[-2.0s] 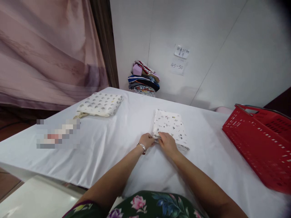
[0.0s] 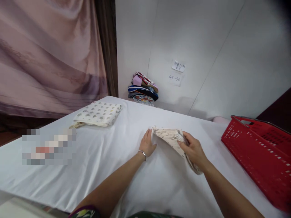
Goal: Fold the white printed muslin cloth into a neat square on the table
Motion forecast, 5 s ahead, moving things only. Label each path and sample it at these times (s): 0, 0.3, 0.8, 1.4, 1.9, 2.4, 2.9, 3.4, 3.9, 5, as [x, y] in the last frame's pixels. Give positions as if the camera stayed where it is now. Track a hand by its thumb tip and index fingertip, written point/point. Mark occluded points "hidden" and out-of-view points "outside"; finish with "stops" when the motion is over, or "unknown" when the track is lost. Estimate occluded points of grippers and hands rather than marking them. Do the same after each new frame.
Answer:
white muslin cloth with small plant print: [174, 140] [191, 149] [162, 163] stops
left hand: [155, 145]/[151, 130] [154, 144]/[154, 136] [145, 137]/[141, 135] [147, 136]/[143, 137] [149, 139]/[148, 135] [153, 140]/[153, 140] [152, 138]/[151, 139] [152, 138]/[152, 138] [160, 152]/[160, 142] [154, 139]/[153, 140]
right hand: [180, 142]/[178, 134] [205, 142]/[201, 130] [182, 147]/[180, 146] [179, 142]/[178, 143] [177, 143]/[176, 139] [173, 144]/[172, 143] [174, 142]/[173, 143] [173, 142]/[172, 143] [168, 146]/[166, 140] [172, 143]/[170, 141]

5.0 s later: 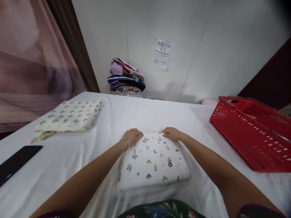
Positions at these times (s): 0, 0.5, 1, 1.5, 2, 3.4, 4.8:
white muslin cloth with small plant print: [154, 158] [153, 160] [153, 160] [156, 135] [150, 132] stops
left hand: [143, 134]/[143, 136] [142, 135]/[142, 136] [141, 137]/[144, 131] [135, 119]/[139, 114] [136, 145]/[141, 143] [147, 144]/[148, 145] [149, 147]/[149, 145]
right hand: [163, 135]/[161, 133] [164, 138]/[165, 135] [166, 137]/[166, 133] [179, 123]/[173, 112] [171, 142]/[165, 140] [164, 141]/[163, 144] [165, 146]/[163, 144]

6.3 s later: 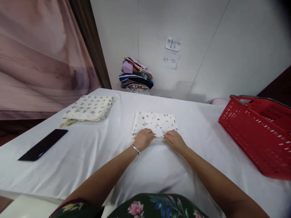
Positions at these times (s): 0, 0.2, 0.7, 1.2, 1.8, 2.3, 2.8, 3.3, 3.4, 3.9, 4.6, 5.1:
white muslin cloth with small plant print: [155, 125] [155, 126] [156, 126] [155, 128] [156, 128] [157, 129] [159, 131] [160, 132] [160, 132] [156, 133] [158, 133] [152, 134]
left hand: [154, 137]/[155, 136] [153, 137]/[155, 137] [145, 139]/[148, 139] [130, 136]/[132, 137] [135, 138]/[133, 135] [134, 140]/[133, 134] [140, 145]/[136, 134] [142, 138]/[137, 137] [142, 140]/[137, 137] [140, 139]/[132, 135] [139, 142]/[134, 135] [130, 119]/[127, 114]
right hand: [165, 138]/[163, 137] [165, 138]/[163, 138] [167, 140]/[163, 139] [172, 140]/[168, 139] [179, 135]/[177, 133] [176, 135]/[178, 131] [178, 136]/[180, 132] [180, 137]/[182, 132] [180, 138]/[182, 132] [166, 131]/[166, 123] [166, 120]/[165, 116] [168, 131]/[172, 133]

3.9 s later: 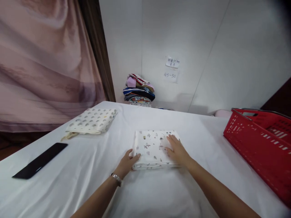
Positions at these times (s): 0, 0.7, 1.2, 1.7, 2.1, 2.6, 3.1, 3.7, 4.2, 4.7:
white muslin cloth with small plant print: [157, 148] [160, 148] [153, 149] [151, 148] [149, 147] [150, 150] [150, 150] [150, 149] [150, 149] [150, 152]
left hand: [140, 154]/[133, 150] [139, 158]/[134, 150] [131, 132]/[129, 126] [131, 130]/[128, 128] [131, 159]/[130, 158] [137, 181]/[134, 176] [135, 181]/[136, 178] [135, 181]/[135, 177] [134, 181]/[136, 179] [134, 180]/[135, 177]
right hand: [167, 147]/[167, 137] [167, 133]/[167, 129] [170, 146]/[174, 148] [169, 152]/[170, 145] [149, 175]/[144, 169] [143, 176]/[139, 175] [142, 175]/[138, 174] [142, 176]/[138, 174] [139, 180]/[136, 175] [143, 175]/[139, 173]

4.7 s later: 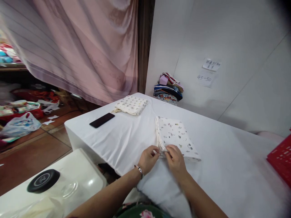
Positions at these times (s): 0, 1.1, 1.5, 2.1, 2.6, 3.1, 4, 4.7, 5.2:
white muslin cloth with small plant print: [175, 137] [174, 137] [174, 137] [174, 137] [175, 137] [188, 129] [179, 146] [178, 143] [178, 143]
left hand: [158, 154]/[159, 152] [163, 152]/[163, 152] [160, 157]/[171, 151] [181, 161]/[189, 147] [175, 149]/[184, 136] [198, 107]/[206, 96] [164, 131]/[162, 128] [161, 135]/[157, 128] [158, 139]/[155, 132]
right hand: [167, 152]/[163, 150] [199, 159]/[198, 153] [195, 151]/[195, 147] [195, 145]/[195, 141] [205, 148]/[198, 141] [199, 156]/[198, 144] [200, 140]/[203, 139] [206, 152]/[208, 150] [205, 166]/[206, 158]

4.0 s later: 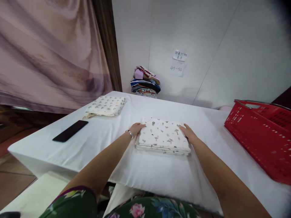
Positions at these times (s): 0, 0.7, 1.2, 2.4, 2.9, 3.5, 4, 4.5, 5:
left hand: [146, 125]/[144, 123] [144, 130]/[140, 124] [142, 134]/[138, 128] [152, 141]/[153, 144] [153, 143]/[153, 144] [153, 142]/[153, 144] [151, 141]/[154, 142] [155, 145]/[155, 146] [153, 145]/[155, 145]
right hand: [179, 125]/[182, 124] [184, 134]/[186, 132] [184, 145]/[185, 138] [175, 146]/[172, 148] [173, 147]/[171, 149] [173, 147]/[170, 148] [173, 146]/[170, 147] [174, 147]/[170, 148] [172, 149]/[170, 149]

